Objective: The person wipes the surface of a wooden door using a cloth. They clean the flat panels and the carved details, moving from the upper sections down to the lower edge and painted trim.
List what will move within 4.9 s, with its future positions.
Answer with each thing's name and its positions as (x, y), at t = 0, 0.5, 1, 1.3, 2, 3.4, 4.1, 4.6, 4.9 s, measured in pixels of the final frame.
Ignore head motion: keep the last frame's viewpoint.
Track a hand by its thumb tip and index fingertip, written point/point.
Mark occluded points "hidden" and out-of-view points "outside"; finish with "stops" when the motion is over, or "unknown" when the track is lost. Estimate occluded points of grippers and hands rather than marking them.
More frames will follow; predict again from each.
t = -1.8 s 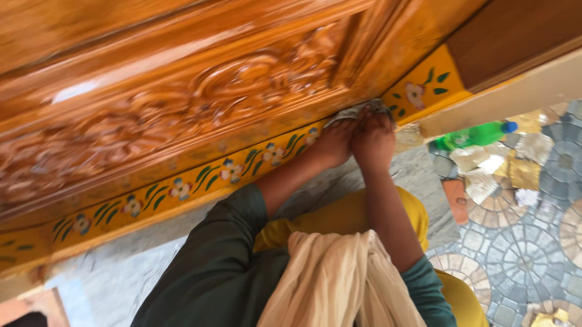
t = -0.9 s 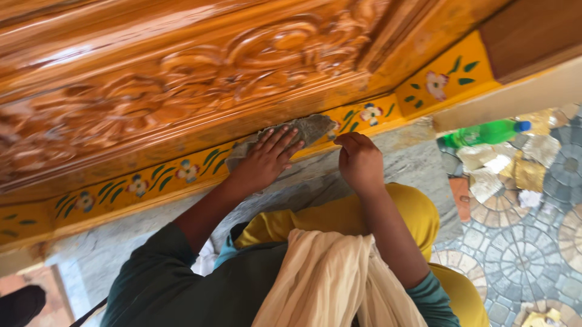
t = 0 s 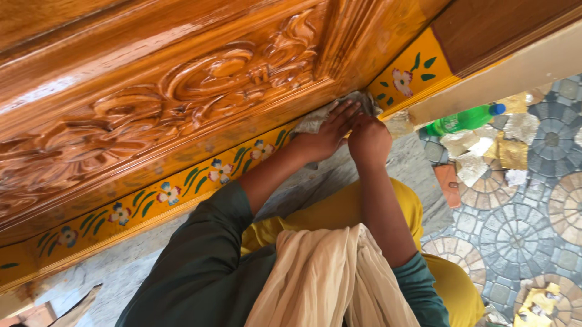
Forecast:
grey cleaning cloth: (340, 112) (269, 140) (276, 139) (334, 111) (317, 124) (326, 122) (322, 110) (339, 104) (318, 109)
left hand: (346, 139)/(361, 116) (278, 176)/(281, 143) (292, 174)/(280, 139) (339, 152)/(342, 115) (328, 163)/(332, 129) (305, 132)/(312, 123) (305, 145)/(315, 113) stops
right hand: (359, 120)/(356, 122) (337, 136)/(332, 134) (355, 131)/(349, 126) (358, 125)/(358, 115) (345, 128)/(343, 126) (286, 157)/(300, 129) (294, 158)/(295, 139) (308, 135)/(322, 109) (299, 144)/(302, 125)

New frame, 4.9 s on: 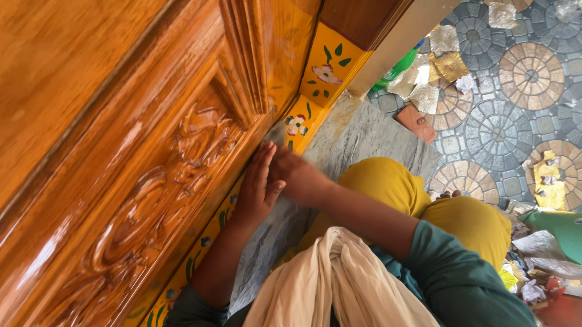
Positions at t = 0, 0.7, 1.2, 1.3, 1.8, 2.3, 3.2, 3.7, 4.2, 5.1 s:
grey cleaning cloth: (276, 136) (284, 162) outside outside (312, 91) (392, 7) (306, 124) (274, 159) (277, 166) (272, 172)
left hand: (284, 181)/(272, 147) (282, 180)/(270, 149) (283, 185)/(274, 158) (284, 185)/(275, 160) (285, 188)/(275, 163) (286, 188)/(278, 165) (279, 181)/(274, 161) (270, 177)/(263, 157) (271, 175)/(267, 158) (275, 179)/(265, 156)
right hand: (279, 176)/(271, 158) (304, 165)/(292, 153) outside (337, 12)/outside (328, 115)/(318, 107) (377, 25)/outside (302, 131)/(319, 133) (282, 194)/(280, 173) (285, 198)/(275, 181) (288, 187)/(276, 178)

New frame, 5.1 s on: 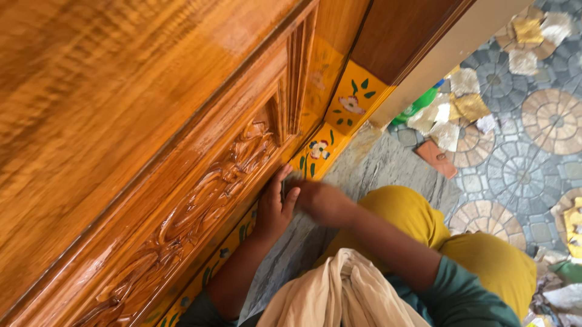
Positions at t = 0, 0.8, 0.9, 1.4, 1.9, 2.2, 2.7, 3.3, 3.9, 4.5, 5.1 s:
grey cleaning cloth: (293, 183) (291, 179) (302, 164) (308, 181) (480, 17) outside (336, 94) outside (337, 94) (428, 34) (375, 92)
left hand: (296, 189)/(288, 167) (299, 191)/(290, 168) (300, 191)/(291, 168) (304, 192)/(294, 168) (307, 171)/(298, 159) (311, 169)/(307, 155) (314, 165)/(311, 152) (314, 162)/(313, 147) (310, 155)/(311, 140) (310, 154)/(312, 144) (314, 153)/(317, 142)
right hand: (307, 198)/(296, 188) (310, 193)/(301, 181) (311, 186)/(304, 171) (322, 192)/(312, 180) (470, 80)/(479, 61) outside (324, 128)/(323, 100) outside (334, 117)/(332, 98) (413, 92)/(414, 91) (336, 116)/(362, 100)

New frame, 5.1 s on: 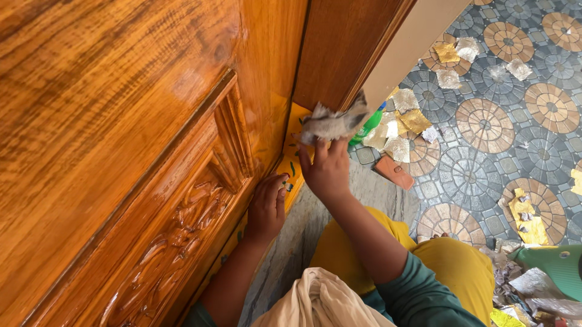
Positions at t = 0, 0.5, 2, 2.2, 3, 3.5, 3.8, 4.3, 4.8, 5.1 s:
grey cleaning cloth: (333, 123) (314, 166) (292, 158) (292, 168) (292, 165) (288, 188) (289, 233) (307, 196) (305, 219) (281, 221)
left hand: (284, 188)/(285, 176) (283, 188)/(283, 175) (280, 190)/(275, 165) (280, 190)/(273, 165) (285, 189)/(279, 167) (285, 191)/(279, 169) (289, 196)/(284, 172) (295, 192)/(288, 185) (299, 244)/(284, 225) (266, 255)/(253, 236)
right hand: (299, 148)/(321, 132) (288, 195)/(305, 174) (284, 184)/(285, 162) (282, 197)/(283, 187) (291, 209)/(284, 196) (290, 216)/(288, 205) (295, 222)/(288, 218) (323, 174)/(316, 165) (315, 192)/(314, 185) (308, 212)/(294, 192)

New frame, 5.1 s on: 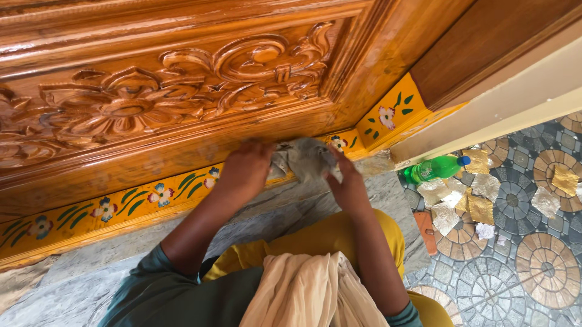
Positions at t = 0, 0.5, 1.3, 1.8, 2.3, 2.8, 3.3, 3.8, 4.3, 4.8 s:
grey cleaning cloth: (305, 159) (320, 146) (300, 153) (281, 164) (338, 144) (357, 133) (323, 146) (269, 164) (335, 144) (358, 134)
left hand: (273, 170)/(277, 150) (330, 174)/(340, 155) (314, 182)/(310, 149) (272, 183)/(283, 167) (331, 166)/(337, 139) (350, 153)/(357, 132) (316, 166)/(319, 141) (272, 181)/(270, 158) (329, 163)/(332, 139) (350, 154)/(360, 134)
right hand: (328, 172)/(333, 148) (337, 171)/(345, 149) (340, 168)/(346, 148) (327, 171)/(331, 150) (353, 164)/(350, 157) (357, 162)/(353, 158) (356, 164)/(352, 161) (352, 166)/(349, 164) (354, 164)/(349, 162) (359, 162)/(355, 159)

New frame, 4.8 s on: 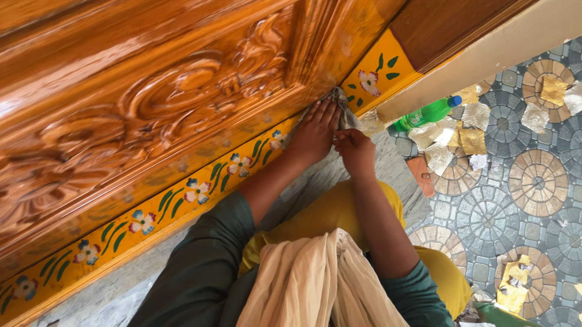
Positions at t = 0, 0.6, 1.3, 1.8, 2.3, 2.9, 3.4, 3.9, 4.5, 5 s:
grey cleaning cloth: (335, 108) (287, 144) (313, 141) (307, 112) (303, 115) (298, 118) (498, 1) (357, 64) (497, 29) (376, 99)
left hand: (331, 132)/(336, 107) (273, 159)/(283, 139) (285, 131)/(292, 118) (271, 133)/(279, 116) (265, 132)/(276, 114) (267, 133)/(276, 117) (272, 138)/(278, 123) (273, 147)/(280, 132) (274, 146)/(280, 133) (279, 143)/(284, 132)
right hand: (342, 138)/(337, 135) (343, 141)/(338, 139) (321, 151)/(320, 138) (299, 144)/(296, 122) (260, 170)/(260, 159) (303, 147)/(291, 130) (467, 56)/(474, 19) (342, 99)/(347, 73) (449, 57)/(502, 27) (355, 99)/(378, 95)

